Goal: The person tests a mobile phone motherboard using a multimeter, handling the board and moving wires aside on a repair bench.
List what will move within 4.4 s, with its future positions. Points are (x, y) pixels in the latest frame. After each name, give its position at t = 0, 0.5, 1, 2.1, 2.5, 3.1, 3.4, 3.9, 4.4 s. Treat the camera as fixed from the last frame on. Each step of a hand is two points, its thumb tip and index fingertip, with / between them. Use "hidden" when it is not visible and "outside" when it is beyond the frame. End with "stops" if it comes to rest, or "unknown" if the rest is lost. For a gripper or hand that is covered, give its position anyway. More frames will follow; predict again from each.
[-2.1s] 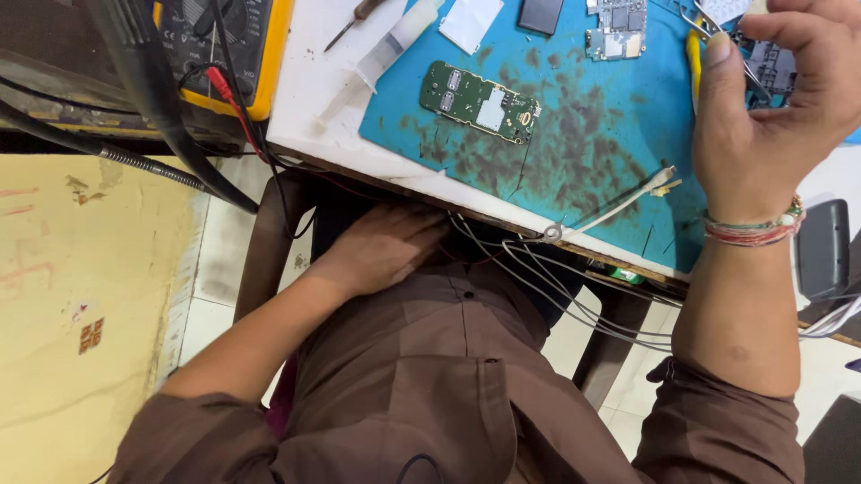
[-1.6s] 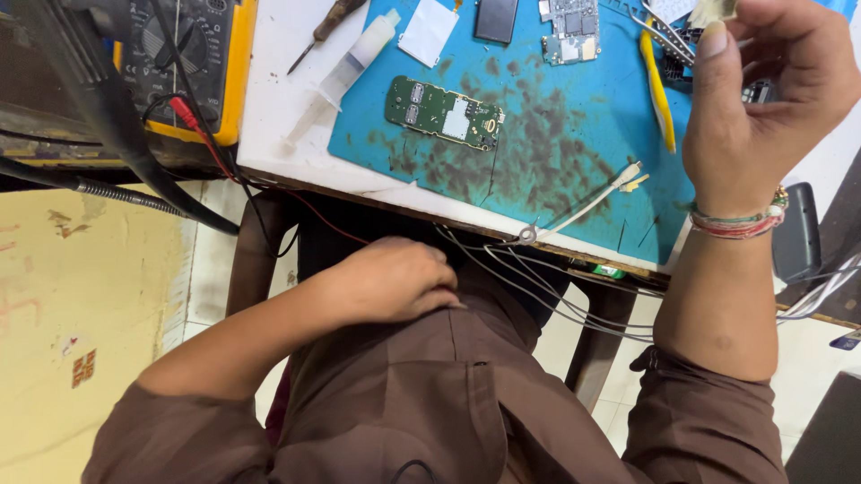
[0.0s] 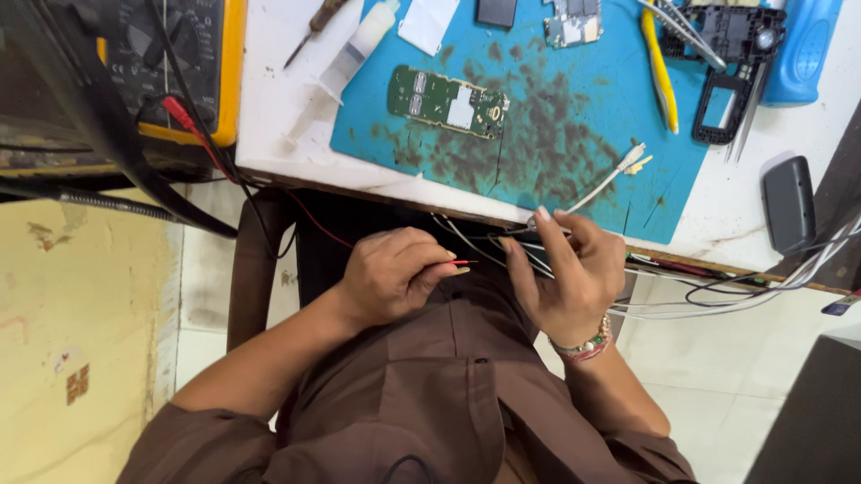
red multimeter probe lead: (457, 262) hidden hidden (462, 140) stops
black multimeter probe lead: (518, 233) (544, 229) (529, 128) (492, 124) stops
left hand: (457, 268)/(446, 257) (440, 147)/(445, 123) (426, 144)/(449, 112) (451, 147)/(445, 112) stops
right hand: (517, 242)/(541, 219) (556, 218)/(575, 216) (546, 91)/(545, 69) (496, 92)/(503, 90) stops

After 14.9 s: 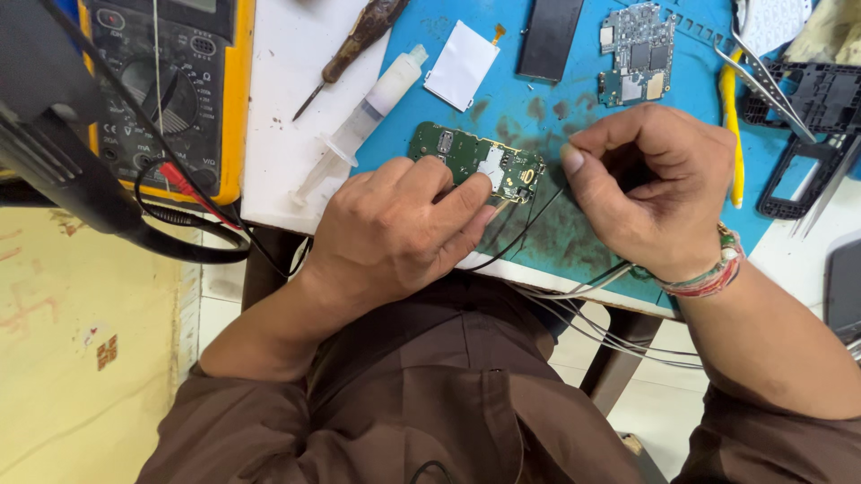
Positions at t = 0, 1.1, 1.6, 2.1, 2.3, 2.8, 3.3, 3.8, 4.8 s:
black multimeter probe lead: (557, 192) (517, 254) (536, 195) stops
right hand: (576, 151)/(586, 151) (522, 248)/(530, 237) (548, 172)/(560, 159) (539, 168)/(547, 159) stops

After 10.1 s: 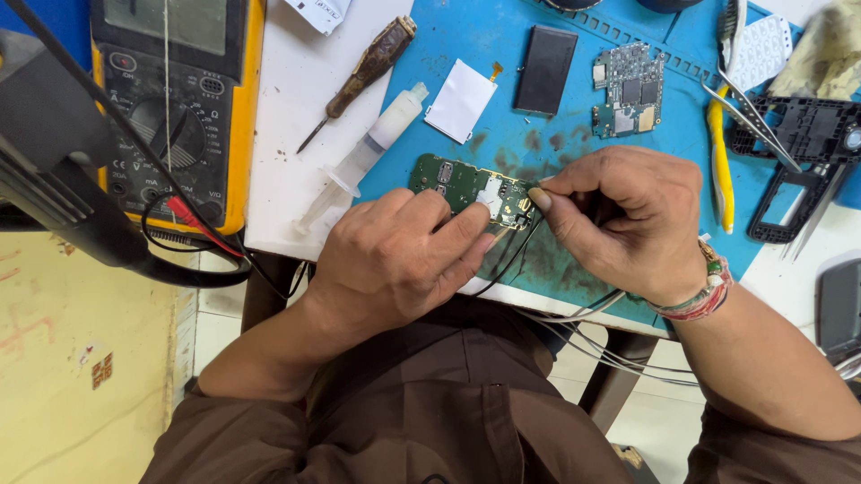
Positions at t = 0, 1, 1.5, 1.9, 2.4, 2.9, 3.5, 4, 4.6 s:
red multimeter probe lead: (499, 235) (498, 237) (498, 236) (492, 233) (489, 230) (489, 232) (460, 237) (485, 274) (466, 267)
black multimeter probe lead: (537, 221) (537, 222) (538, 222) (533, 227) (509, 229) (509, 231) (521, 265) (486, 296) (497, 298)
left hand: (484, 239)/(476, 210) (485, 240)/(477, 209) (483, 239)/(477, 208) (479, 238)/(476, 207) (479, 239)/(477, 207) (481, 239)/(476, 207) (456, 241)/(469, 217) (483, 289)/(499, 259) (225, 156)/(165, 116)
right hand: (543, 196)/(556, 190) (543, 196)/(558, 190) (545, 194)/(558, 191) (542, 208)/(551, 201) (519, 219)/(523, 211) (522, 223)/(520, 213) (530, 244)/(517, 244) (519, 286)/(499, 267) (520, 282)/(499, 277)

